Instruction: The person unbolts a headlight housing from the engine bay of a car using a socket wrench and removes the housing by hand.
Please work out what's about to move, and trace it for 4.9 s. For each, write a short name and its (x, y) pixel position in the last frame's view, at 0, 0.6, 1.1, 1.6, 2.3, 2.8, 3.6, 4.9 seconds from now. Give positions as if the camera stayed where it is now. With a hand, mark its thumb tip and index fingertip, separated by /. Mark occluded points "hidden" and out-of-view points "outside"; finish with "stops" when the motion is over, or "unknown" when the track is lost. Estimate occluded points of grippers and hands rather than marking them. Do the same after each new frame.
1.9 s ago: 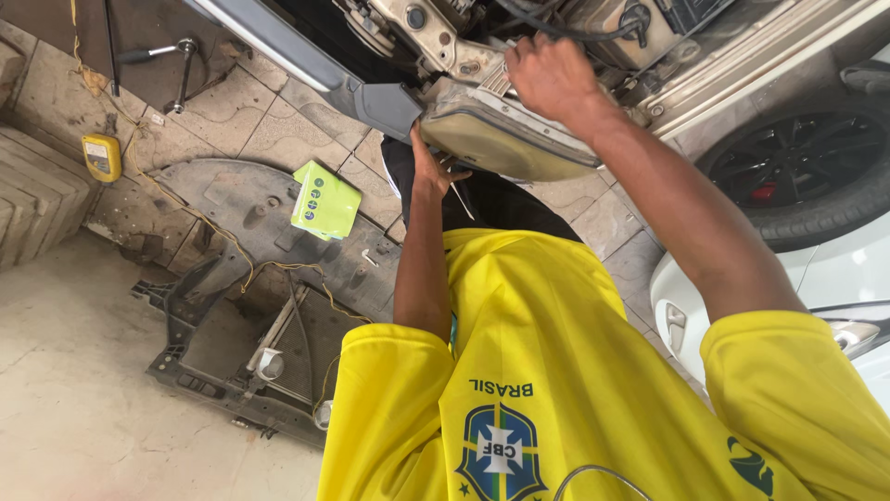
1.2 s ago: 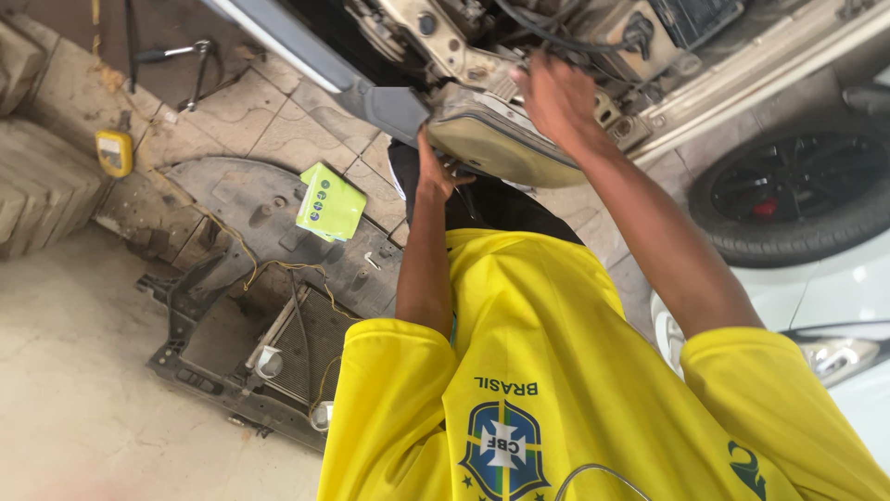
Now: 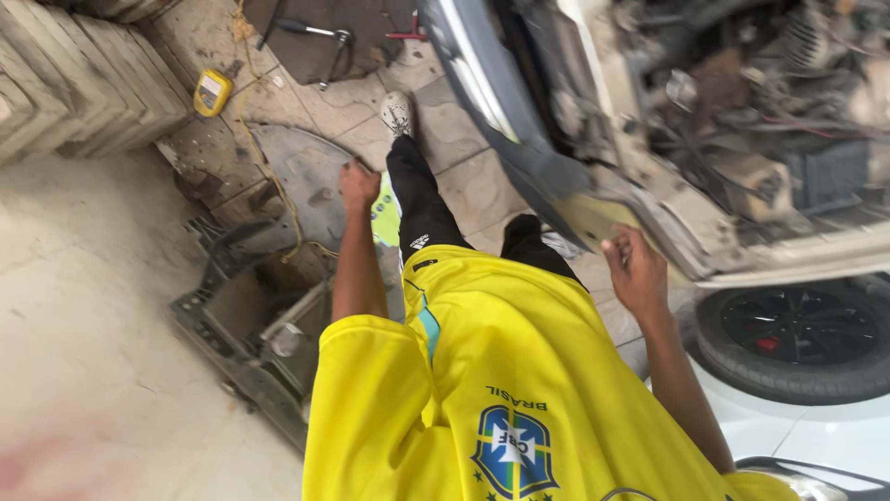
chrome ratchet socket wrench with black grip and extension: (323, 32) (323, 32) (323, 32) (333, 108) (402, 188) (501, 227) (632, 348) (726, 352)
left hand: (378, 171)/(353, 153) (385, 57)/(379, 47) (352, 40)/(348, 38) (325, 54)/(321, 47) (396, 173)/(387, 168) (558, 280)/(558, 264) (733, 317)/(745, 310) (802, 306)/(806, 302)
right hand: (606, 242)/(615, 228) (459, 181)/(466, 175) (458, 210)/(463, 208) (461, 210)/(465, 207) (493, 224)/(498, 214) (586, 285)/(628, 260) (732, 421)/(746, 435) (821, 424)/(827, 447)

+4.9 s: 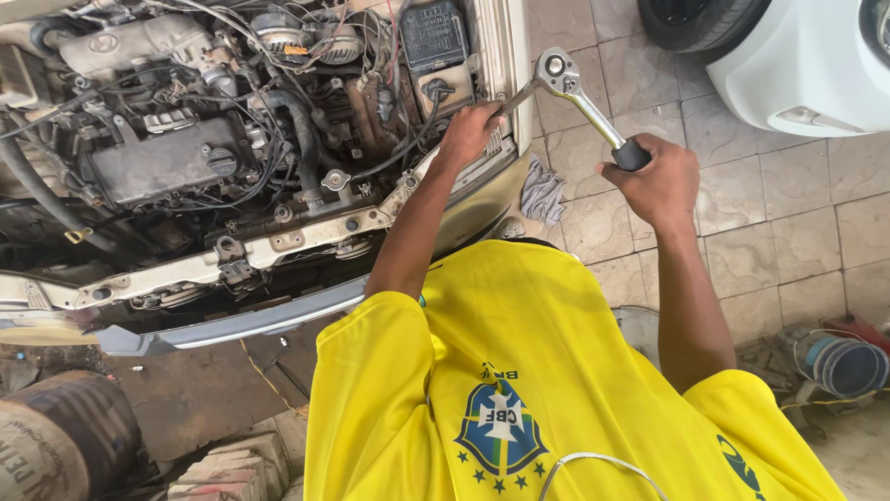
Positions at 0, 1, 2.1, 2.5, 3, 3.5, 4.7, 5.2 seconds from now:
chrome ratchet socket wrench with black grip and extension: (591, 111) (554, 127) (538, 109) (517, 109) (478, 79) (538, 11) (485, 45) (546, 16)
left hand: (503, 119)/(503, 108) (497, 121)/(521, 76) (519, 69)/(515, 62) (516, 61)/(508, 63) (517, 74)/(509, 71) (515, 80)/(509, 79) (517, 74)/(511, 73) (521, 77)/(511, 71)
right hand: (599, 168)/(628, 159) (577, 165)/(592, 147) (540, 187)/(568, 126) (539, 219)/(495, 194) (419, 187)/(413, 134) outside unknown

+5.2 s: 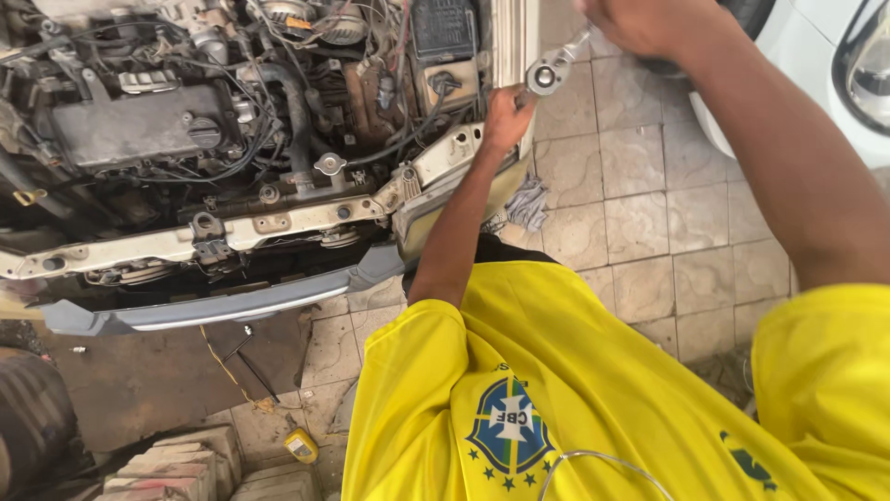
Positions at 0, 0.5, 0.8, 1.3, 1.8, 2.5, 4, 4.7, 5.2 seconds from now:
chrome ratchet socket wrench with black grip and extension: (574, 47) (497, 124) (517, 27) (626, 122) (460, 86) (593, 149) (464, 103) (606, 65) (471, 87)
left hand: (537, 100)/(527, 92) (538, 111)/(535, 100) (547, 113)/(542, 107) (546, 118)/(543, 110) (533, 111)/(529, 114) (537, 109)/(533, 111) (497, 110)/(519, 81) (545, 92)/(537, 92) (538, 102)/(533, 99)
right hand: (598, 19)/(616, 28) (545, 162)/(513, 142) (500, 72)/(531, 63) (664, 134)/(659, 135) (515, 112)/(514, 102) (622, 182)/(619, 171) (464, 144)/(480, 118) (617, 66)/(646, 67) (464, 151)/(473, 104)

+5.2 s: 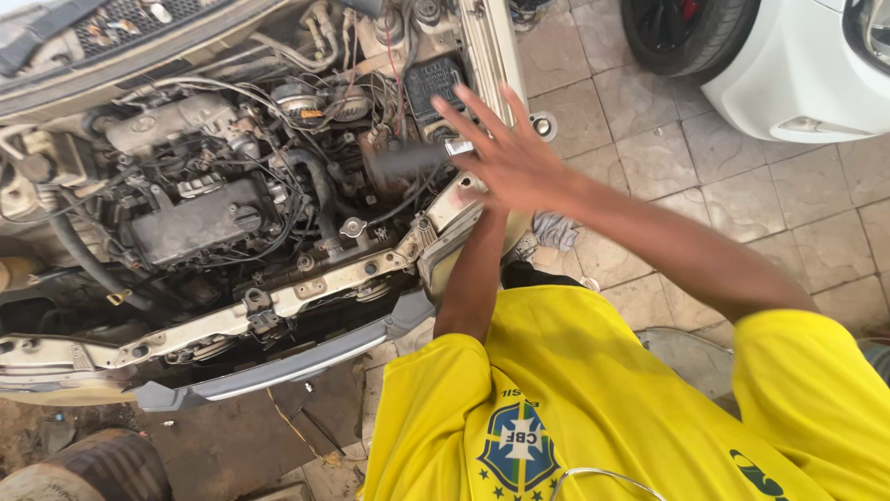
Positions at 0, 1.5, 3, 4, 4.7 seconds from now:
chrome ratchet socket wrench with black grip and extension: (462, 145) (505, 80) (533, 183) (467, 173) (433, 149)
left hand: (530, 142)/(525, 140) (522, 143)/(514, 151) (515, 141)/(509, 150) (519, 152)/(502, 148) (523, 156)/(507, 138)
right hand: (460, 205)/(462, 163) (476, 65)/(520, 69) (556, 317)/(550, 276) (395, 264)/(404, 236) (335, 181)/(353, 164)

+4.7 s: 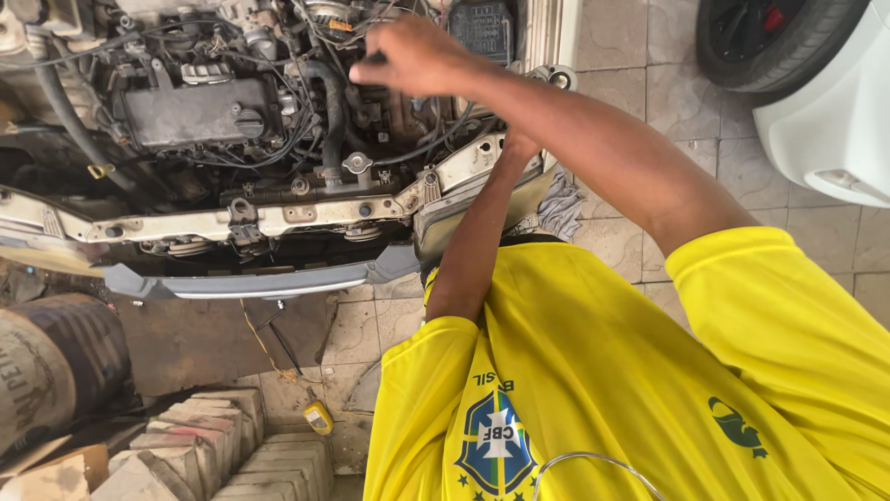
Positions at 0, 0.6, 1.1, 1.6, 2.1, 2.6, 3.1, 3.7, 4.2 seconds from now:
chrome ratchet socket wrench with black grip and extension: (470, 71) (494, 95) (495, 50) (490, 88) (485, 126) (465, 61) (491, 103) (479, 105) (469, 63)
left hand: (565, 110)/(554, 83) (568, 112)/(559, 81) (569, 110)/(558, 79) (562, 111)/(557, 85) (559, 107)/(557, 100) (544, 86)/(531, 100) (565, 96)/(550, 106) (554, 90)/(546, 90) (553, 84)/(541, 88)
right hand: (351, 75)/(376, 61) (381, 132)/(394, 112) (375, 25)/(389, 13) (381, 30)/(405, 34) (375, 187)/(395, 159) (335, 72)/(369, 63) (385, 180)/(417, 164) (360, 163)/(393, 150) (336, 71)/(375, 85)

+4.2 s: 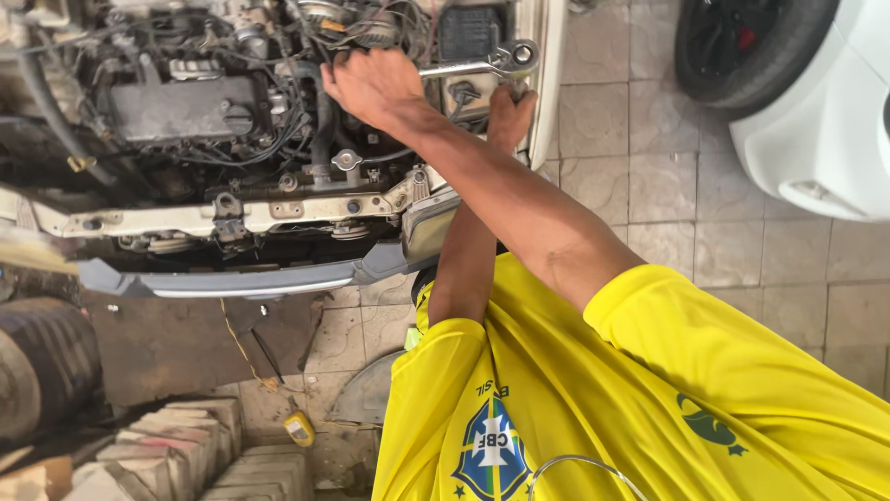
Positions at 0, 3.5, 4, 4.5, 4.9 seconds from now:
chrome ratchet socket wrench with black grip and extension: (453, 70) (461, 77) (487, 111) (466, 154) (402, 185)
left hand: (533, 93)/(522, 97) (425, 123)/(416, 145) (440, 132)/(440, 123) (448, 122)/(446, 124) (412, 100)/(399, 118)

